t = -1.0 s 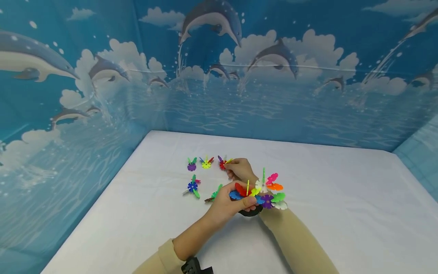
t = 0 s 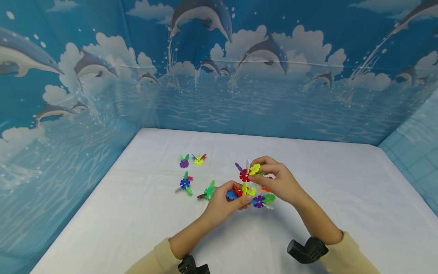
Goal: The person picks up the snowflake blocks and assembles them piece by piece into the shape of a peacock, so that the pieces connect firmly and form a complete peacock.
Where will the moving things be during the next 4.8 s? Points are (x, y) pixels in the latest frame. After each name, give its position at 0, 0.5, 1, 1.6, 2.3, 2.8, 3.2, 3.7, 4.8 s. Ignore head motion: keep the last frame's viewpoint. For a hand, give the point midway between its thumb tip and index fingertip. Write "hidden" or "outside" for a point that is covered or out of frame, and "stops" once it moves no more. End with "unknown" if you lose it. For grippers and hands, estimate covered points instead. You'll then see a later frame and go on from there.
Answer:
large multicolored snowflake block assembly: (250, 195) (249, 195) (248, 194) (245, 174) (256, 180) (261, 176) stops
red-centered snowflake block cluster: (246, 174) (244, 176) (243, 176) (236, 161) (248, 166) stops
yellow-centered snowflake block cluster: (198, 161) (198, 161) (198, 161) (198, 161) (198, 161) (198, 161) (198, 161) (205, 158) (238, 169)
left hand: (255, 194) (254, 195) (252, 193) (249, 174) (259, 181) (224, 155) (205, 154) (210, 157) (243, 170)
right hand: (258, 179) (256, 183) (255, 182) (259, 187) (258, 185) stops

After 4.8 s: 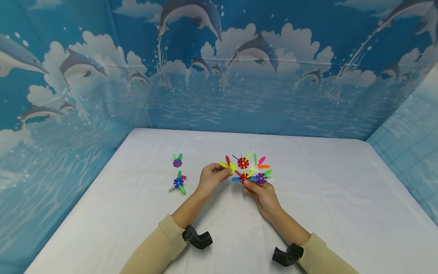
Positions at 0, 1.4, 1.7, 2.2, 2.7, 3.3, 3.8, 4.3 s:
purple-centered snowflake block cluster: (177, 161) (177, 161) (177, 161) (177, 161) (177, 161) (177, 161) (177, 162) (192, 157)
left hand: (236, 168) (234, 171) (235, 173) (235, 174) (224, 161) (166, 155) (179, 161) (192, 154)

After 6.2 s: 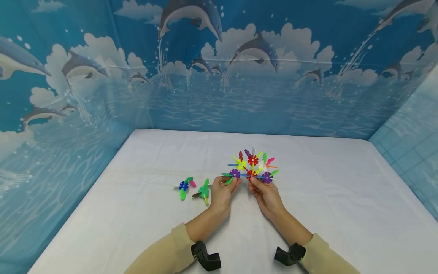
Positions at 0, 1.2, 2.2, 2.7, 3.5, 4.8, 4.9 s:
left hand: (241, 178) (242, 177) (242, 181) (241, 179) (243, 182) (255, 178) (255, 178)

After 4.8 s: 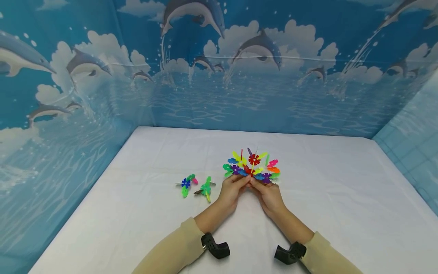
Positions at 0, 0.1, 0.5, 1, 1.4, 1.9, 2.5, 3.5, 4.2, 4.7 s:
large multicolored snowflake block assembly: (253, 169) (252, 169) (249, 167) (254, 175) (258, 180) (259, 179) (259, 180) (259, 180) (256, 185) (255, 185)
red-centered snowflake block cluster: (255, 158) (254, 158) (250, 157) (255, 165) (263, 171) (263, 171) (262, 169) (260, 169) (254, 171) (252, 171)
yellow-centered snowflake block cluster: (240, 161) (240, 161) (236, 159) (241, 158) (251, 160) (254, 159) (253, 161) (253, 161) (247, 162) (246, 162)
purple-centered snowflake block cluster: (233, 170) (233, 170) (230, 168) (236, 167) (243, 168) (246, 167) (245, 168) (245, 168) stops
green-centered snowflake block cluster: (206, 189) (206, 189) (206, 189) (206, 189) (206, 189) (206, 189) (207, 189) (236, 190) (237, 191) (239, 194)
left hand: (257, 176) (257, 176) (253, 175) (257, 180) (260, 185) (257, 190) (214, 178) (248, 183) (249, 177) (249, 178)

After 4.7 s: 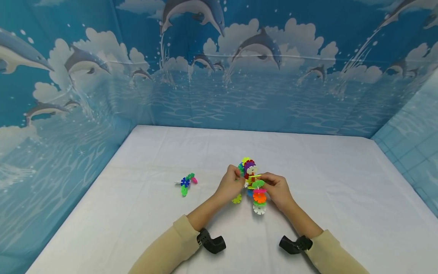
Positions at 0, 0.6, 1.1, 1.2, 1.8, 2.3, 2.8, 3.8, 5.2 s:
large multicolored snowflake block assembly: (254, 184) (253, 186) (253, 185) (253, 184) (251, 183) (246, 184) (234, 169) (199, 146) (208, 162)
red-centered snowflake block cluster: (251, 170) (249, 173) (250, 171) (250, 169) (249, 168) (245, 170) (234, 154) (197, 129) (207, 146)
yellow-centered snowflake block cluster: (246, 161) (246, 163) (247, 162) (247, 161) (248, 160) (248, 161) (240, 148) (205, 125) (215, 143)
purple-centered snowflake block cluster: (241, 169) (241, 169) (241, 169) (242, 169) (242, 168) (241, 162) (241, 156) (207, 134) (219, 150)
green-centered snowflake block cluster: (238, 193) (239, 194) (237, 189) (236, 187) (235, 183) (233, 182) (222, 169) (188, 149) (197, 166)
blue-centered snowflake block cluster: (185, 182) (185, 182) (185, 182) (185, 182) (185, 182) (185, 182) (185, 182) (186, 182) (233, 176)
left hand: (249, 177) (248, 178) (246, 175) (241, 174) (246, 179) (248, 178) (237, 162) (201, 139) (211, 156)
right hand: (264, 180) (261, 181) (262, 181) (263, 180) (261, 179) (257, 182) (256, 183) (198, 176) (244, 176)

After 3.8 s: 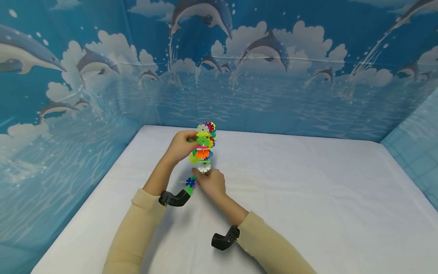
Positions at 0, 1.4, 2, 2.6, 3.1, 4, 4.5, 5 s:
large multicolored snowflake block assembly: (205, 147) (214, 163) (224, 174) (231, 178) (234, 183) (249, 169) stops
red-centered snowflake block cluster: (203, 130) (213, 147) (224, 158) (231, 163) (234, 170) (245, 162) (248, 162) (248, 163)
yellow-centered snowflake block cluster: (211, 126) (221, 144) (232, 153) (237, 156) (240, 161) (229, 159) (232, 160) (233, 162)
purple-centered snowflake block cluster: (214, 135) (224, 152) (234, 161) hidden hidden hidden (226, 170) (229, 171)
green-centered snowflake block cluster: (194, 150) (203, 166) (212, 175) (219, 178) (222, 182) (244, 191) (245, 188) (245, 185)
blue-centered snowflake block cluster: (191, 183) (238, 177) (241, 178) (247, 180) (248, 186) hidden hidden hidden
left hand: (207, 140) (216, 158) (226, 168) (234, 171) (238, 177) (250, 173) (255, 172) (232, 162)
right hand: (203, 177) (249, 177) (252, 178) (253, 178) (255, 184) (277, 168) (278, 170) (282, 173)

